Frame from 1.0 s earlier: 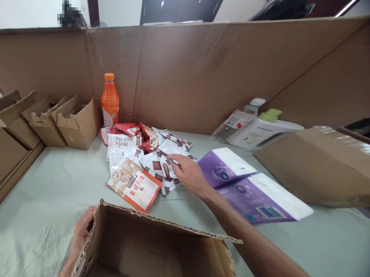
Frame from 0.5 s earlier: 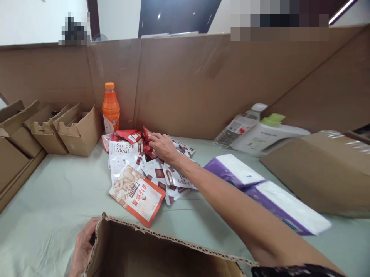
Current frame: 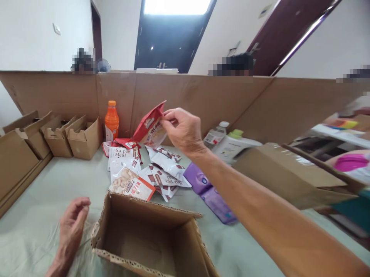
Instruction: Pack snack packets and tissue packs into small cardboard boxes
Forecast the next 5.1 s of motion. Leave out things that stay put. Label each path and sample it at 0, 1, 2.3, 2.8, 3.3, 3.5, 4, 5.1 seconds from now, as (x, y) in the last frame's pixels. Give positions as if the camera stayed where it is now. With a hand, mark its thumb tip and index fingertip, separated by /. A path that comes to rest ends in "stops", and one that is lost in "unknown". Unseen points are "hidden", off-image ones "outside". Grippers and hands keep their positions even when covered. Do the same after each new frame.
brown cardboard box: (149, 237) (149, 237) (158, 242) (161, 250) (158, 250) (161, 251) outside outside
red snack packet: (150, 127) (98, 198) (154, 268) (166, 262) (164, 260) (165, 262) outside outside
orange and white nut packet: (132, 185) (132, 185) (132, 185) (132, 185) (133, 187) (136, 185) (210, 165) outside
right hand: (162, 120)/(160, 123) (123, 221)/(117, 197) (157, 275)/outside (159, 184)/(155, 183) (141, 192)/(145, 194) (146, 189)/(149, 194) (234, 180)/(233, 191) (236, 261)/outside

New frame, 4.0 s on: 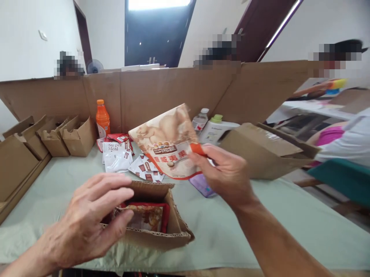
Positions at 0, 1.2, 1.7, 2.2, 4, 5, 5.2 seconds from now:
brown cardboard box: (147, 215) (147, 215) (143, 225) (148, 222) hidden (141, 220) (140, 223)
red snack packet: (146, 216) (146, 216) (140, 214) (143, 218) hidden (146, 227) (144, 225)
orange and white nut packet: (168, 143) (155, 214) (164, 189) (145, 186) (122, 166) stops
white and brown Super Meal packet: hidden hidden hidden hidden (157, 152) (183, 161) (151, 189)
left hand: (123, 205)/(136, 198) (129, 191)/(130, 191) (132, 211)/(141, 213) (142, 243)/(133, 246) unknown
right hand: (188, 153)/(190, 162) (165, 195)/(161, 209) (177, 179)/(169, 187) (160, 177)/(156, 187) (148, 158)/(149, 151) (172, 178)/(159, 181) unknown

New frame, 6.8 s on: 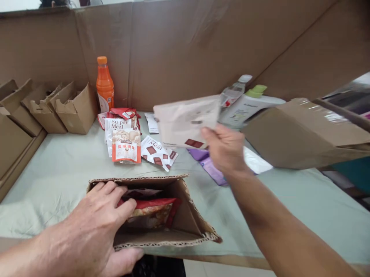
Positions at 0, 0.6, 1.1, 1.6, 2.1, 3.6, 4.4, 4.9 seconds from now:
brown cardboard box: (151, 212) (150, 216) (150, 215) (146, 217) (149, 219) (139, 210) (143, 208) (144, 207)
red snack packet: (151, 212) (153, 223) (153, 222) (154, 223) (155, 222) (135, 227) (139, 224) (139, 224)
white and brown Super Meal packet: (158, 170) (149, 197) (146, 198) stops
white and brown Super Meal packet: (158, 153) (158, 153) (158, 153) (154, 152) hidden (127, 200) (140, 200) (140, 200)
left hand: (135, 249)/(133, 219) (140, 268)/(129, 244) (132, 270)/(128, 249) (131, 267)/(140, 250) (135, 271)/(141, 250) (104, 246)/(109, 254) (87, 240)/(86, 215) (105, 240)/(112, 227)

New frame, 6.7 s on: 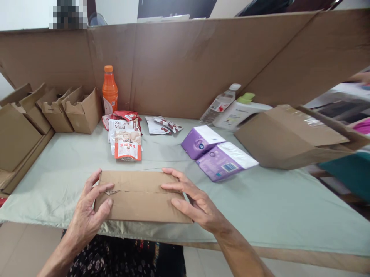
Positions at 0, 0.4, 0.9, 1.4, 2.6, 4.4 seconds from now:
brown cardboard box: (143, 196) (140, 198) (139, 199) (143, 200) (221, 217) outside
left hand: (107, 197)/(112, 187) (104, 192)/(108, 185) (105, 192)/(109, 186) (109, 187)/(112, 183) (177, 194)/(180, 189) (319, 184)/(327, 179)
right hand: (172, 203)/(159, 189) (176, 215)/(160, 193) (180, 218)/(164, 206) (173, 236)/(169, 202) (265, 262)/(260, 227) outside

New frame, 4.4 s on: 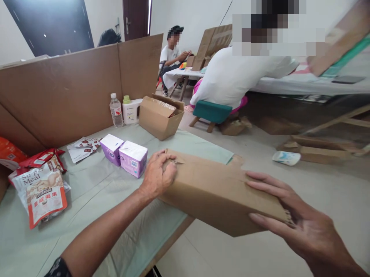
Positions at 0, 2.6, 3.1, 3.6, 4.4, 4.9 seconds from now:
brown cardboard box: (220, 192) hidden hidden hidden (166, 172) (166, 172)
left hand: (172, 164)/(175, 156) outside outside outside outside outside

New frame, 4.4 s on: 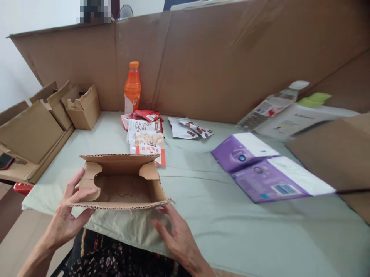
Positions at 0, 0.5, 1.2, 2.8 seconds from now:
small cardboard box with notched flaps: (121, 185) (173, 196) (174, 195) (185, 198)
purple tissue pack: (277, 180) (277, 180) (277, 180) (253, 200)
left hand: (90, 202)/(96, 192) (126, 212)/(141, 205) (131, 207)/(141, 201) (133, 209)/(144, 199)
right hand: (156, 217)/(154, 200) (202, 226)/(198, 220) (279, 192)/(336, 190) (249, 205)/(261, 190)

